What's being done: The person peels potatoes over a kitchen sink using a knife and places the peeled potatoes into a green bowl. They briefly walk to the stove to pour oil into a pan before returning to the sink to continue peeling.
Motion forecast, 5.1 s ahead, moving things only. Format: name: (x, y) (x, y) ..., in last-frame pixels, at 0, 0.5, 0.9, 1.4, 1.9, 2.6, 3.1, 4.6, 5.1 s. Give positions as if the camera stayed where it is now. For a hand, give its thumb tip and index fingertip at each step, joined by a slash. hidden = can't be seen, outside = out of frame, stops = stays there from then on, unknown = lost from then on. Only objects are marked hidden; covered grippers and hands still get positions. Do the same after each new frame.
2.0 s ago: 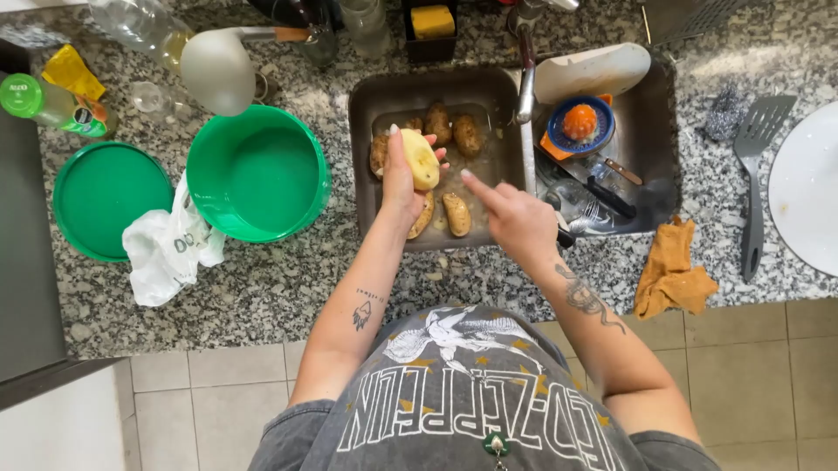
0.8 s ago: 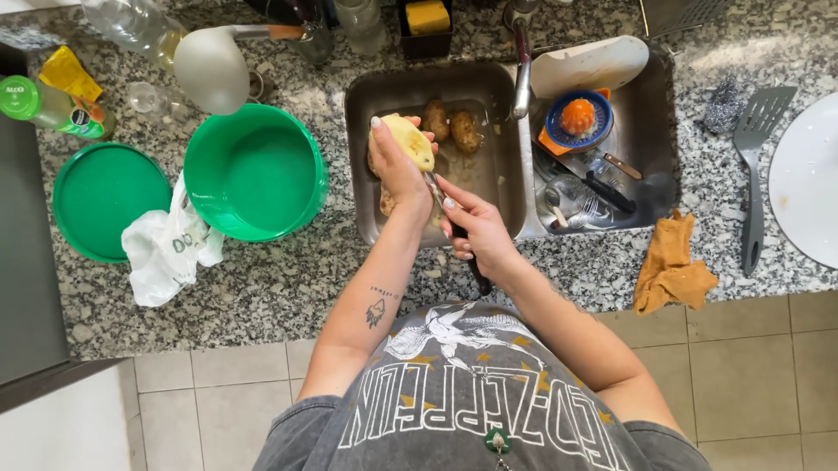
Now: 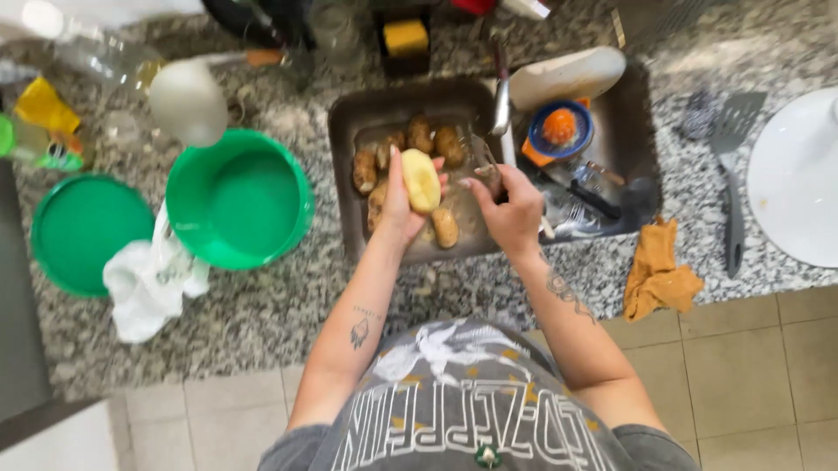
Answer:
peeled yellow potato: (420, 181) (472, 157) (491, 151) (460, 155) (489, 180) (481, 177) (491, 163) (380, 156) (307, 195)
black-handled paring knife: (503, 186) (542, 10) (546, 25) (476, 138) (515, 159) (535, 178) (553, 121) (566, 143) (517, 193)
chrome faucet lever: (526, 7) outside outside (527, 9) stops
left hand: (395, 149)/(429, 157) (460, 121)/(476, 142) (516, 153)/(486, 136) (466, 171)/(471, 168) (511, 140)/(506, 151) (503, 174)/(493, 163) (495, 183)/(486, 150) (408, 160)/(383, 136) (268, 196)/(228, 167)
right hand: (467, 182)/(482, 174) (539, 3)/outside (534, 35)/outside (450, 146)/(464, 147) (495, 162)/(506, 158) (525, 182)/(532, 153) (545, 131)/(539, 126) (546, 155)/(543, 147) (516, 205)/(512, 189)

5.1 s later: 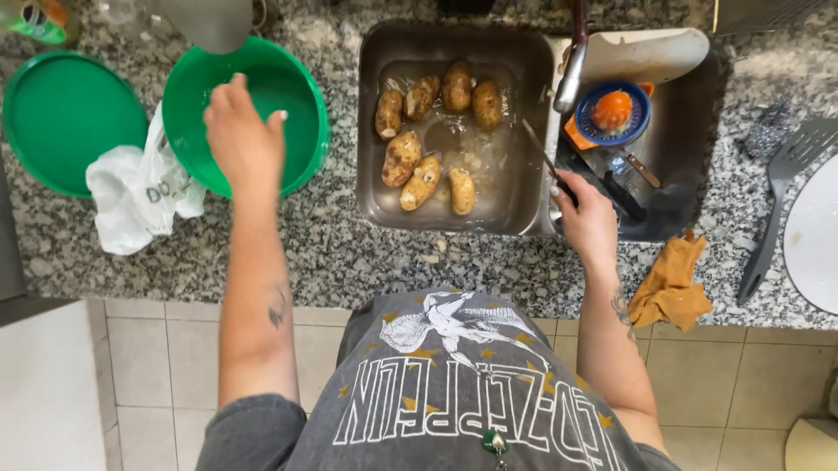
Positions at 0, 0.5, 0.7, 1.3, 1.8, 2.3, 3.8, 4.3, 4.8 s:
peeled yellow potato: (325, 130) (249, 154) stops
oblong light-brown potato: (461, 191) (461, 191) (467, 192) (447, 160) (432, 177) (434, 167) (434, 172) (436, 168) (438, 166)
black-handled paring knife: (557, 175) (547, 200) (557, 203) (506, 194) (516, 170) (477, 200) (505, 186) (522, 168) (526, 166)
left hand: (279, 120)/(238, 76) (454, 181)/(456, 178) (487, 190)/(464, 175) (466, 190)/(448, 149) (452, 223)/(429, 172) (449, 211)/(427, 165) (459, 209)/(438, 161) (452, 211)/(431, 154) (451, 214)/(449, 181)
right hand: (552, 188)/(551, 170) (540, 206)/(538, 202) (549, 216)/(558, 206) (509, 208)/(509, 185) (523, 186)/(517, 167) (489, 215)/(481, 199) (515, 207)/(507, 186) (527, 184)/(522, 160) (533, 180)/(527, 160)

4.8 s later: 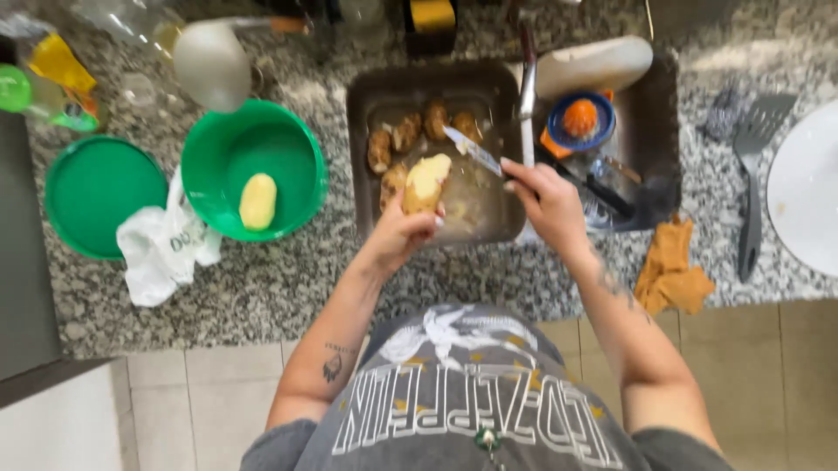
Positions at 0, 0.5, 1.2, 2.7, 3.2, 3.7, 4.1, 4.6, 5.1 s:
oblong light-brown potato: (426, 184) (429, 184) (432, 186) (437, 179) (435, 180) (439, 191) stops
black-handled paring knife: (504, 173) (479, 191) (495, 180) (481, 205) (481, 198) (473, 187) (512, 160) (488, 188) (494, 188)
left hand: (443, 224)/(437, 196) (448, 210)/(439, 190) (452, 205)/(440, 200) (452, 219)/(442, 205) (453, 216)/(443, 204) (458, 219)/(448, 198) (459, 230)/(447, 209) (456, 223)/(446, 196) (460, 228)/(441, 189)
right hand: (513, 184)/(503, 166) (492, 204)/(482, 186) (508, 193)/(498, 176) (496, 216)/(483, 204) (491, 211)/(481, 191) (478, 200)/(472, 178) (525, 171)/(511, 158) (504, 201)/(489, 187) (505, 199)/(488, 182)

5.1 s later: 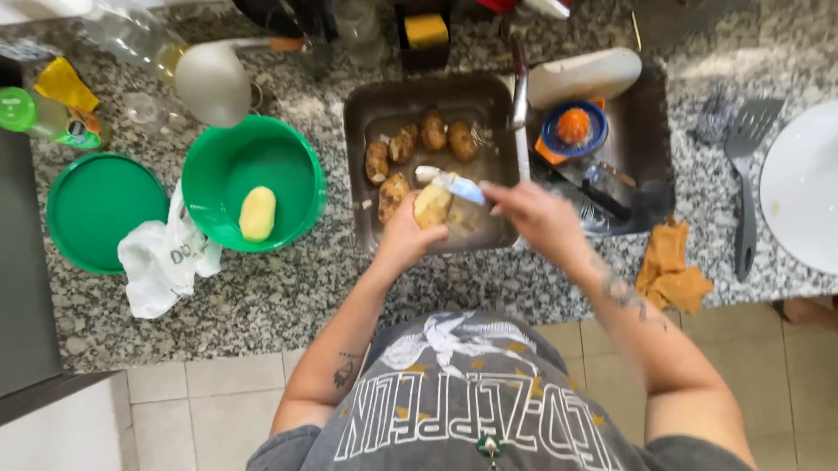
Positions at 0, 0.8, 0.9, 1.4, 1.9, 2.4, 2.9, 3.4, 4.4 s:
oblong light-brown potato: (433, 203) (417, 214) (416, 215) (385, 226) (384, 231) (347, 238) (337, 223) (355, 240) (356, 244)
black-handled paring knife: (486, 196) (516, 278) (509, 285) stops
clear plastic cooking oil bottle: (138, 38) (138, 38) (138, 38) (138, 38) (138, 38) (138, 38) (127, 45) (140, 110) (615, 309)
left hand: (455, 237)/(435, 199) (414, 230)/(417, 215) (412, 230)/(416, 215) (374, 242)/(385, 226) (390, 251)/(391, 239) (341, 268)/(353, 249) (324, 256)/(342, 239) (358, 270)/(360, 244) (358, 260)/(359, 246)
right hand: (498, 207)/(481, 191) (524, 287)/(519, 276) (522, 295)/(512, 288) (514, 297)/(505, 285) (353, 213)/(345, 199) (98, 86)/(133, 93) (92, 22)/outside (123, 204)/(149, 152) (608, 315)/(692, 310)

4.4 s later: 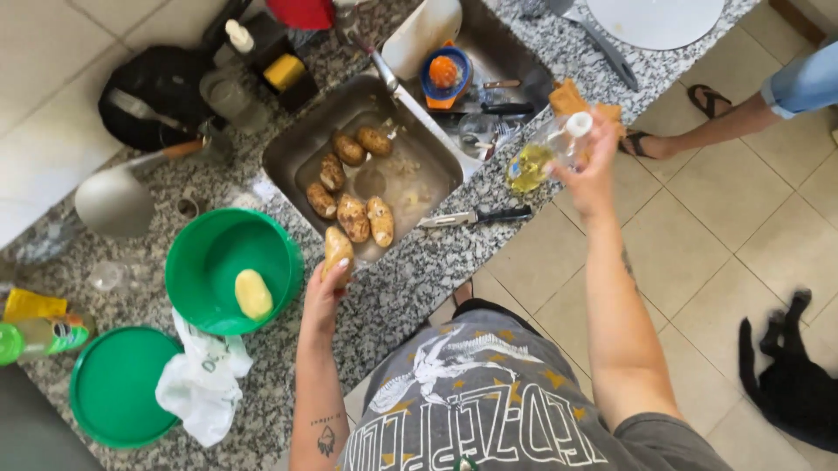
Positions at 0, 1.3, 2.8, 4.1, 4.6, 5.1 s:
oblong light-brown potato: (338, 253) (524, 60) outside outside outside outside
clear plastic cooking oil bottle: (547, 154) outside outside outside outside outside
left hand: (347, 261)/(343, 255) (530, 55)/(521, 60) outside outside outside outside
right hand: (538, 154)/(590, 111) outside outside outside outside outside

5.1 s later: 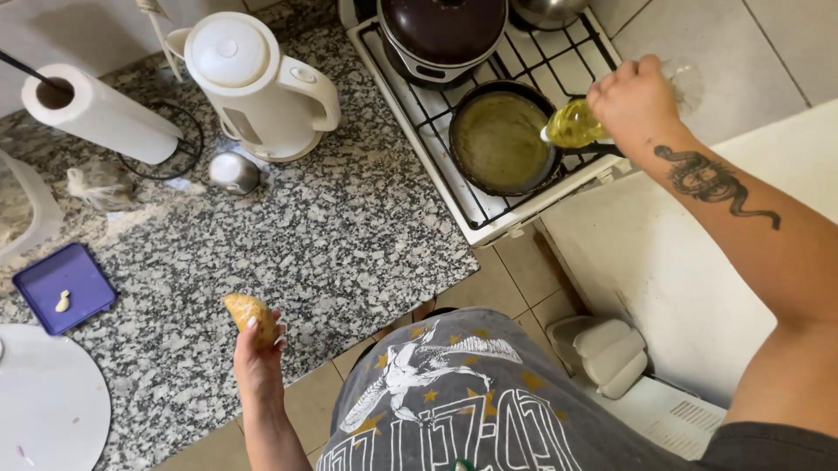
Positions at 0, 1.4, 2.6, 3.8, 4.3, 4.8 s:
oblong light-brown potato: (253, 319) (249, 319) (255, 308) (259, 295) (240, 304) (272, 305)
clear plastic cooking oil bottle: (615, 109) (584, 128) (636, 101) (612, 165) (571, 189) (477, 197)
left hand: (256, 321)/(257, 305) (253, 323)/(254, 306) (258, 314)/(260, 296) (263, 300)/(265, 282) (243, 307)/(251, 294) (285, 319)/(284, 308)
right hand: (627, 132)/(616, 96) (593, 160)/(597, 128) (647, 116)/(640, 112) (616, 194)/(640, 153) (568, 213)/(582, 199) (454, 240)/(468, 181)

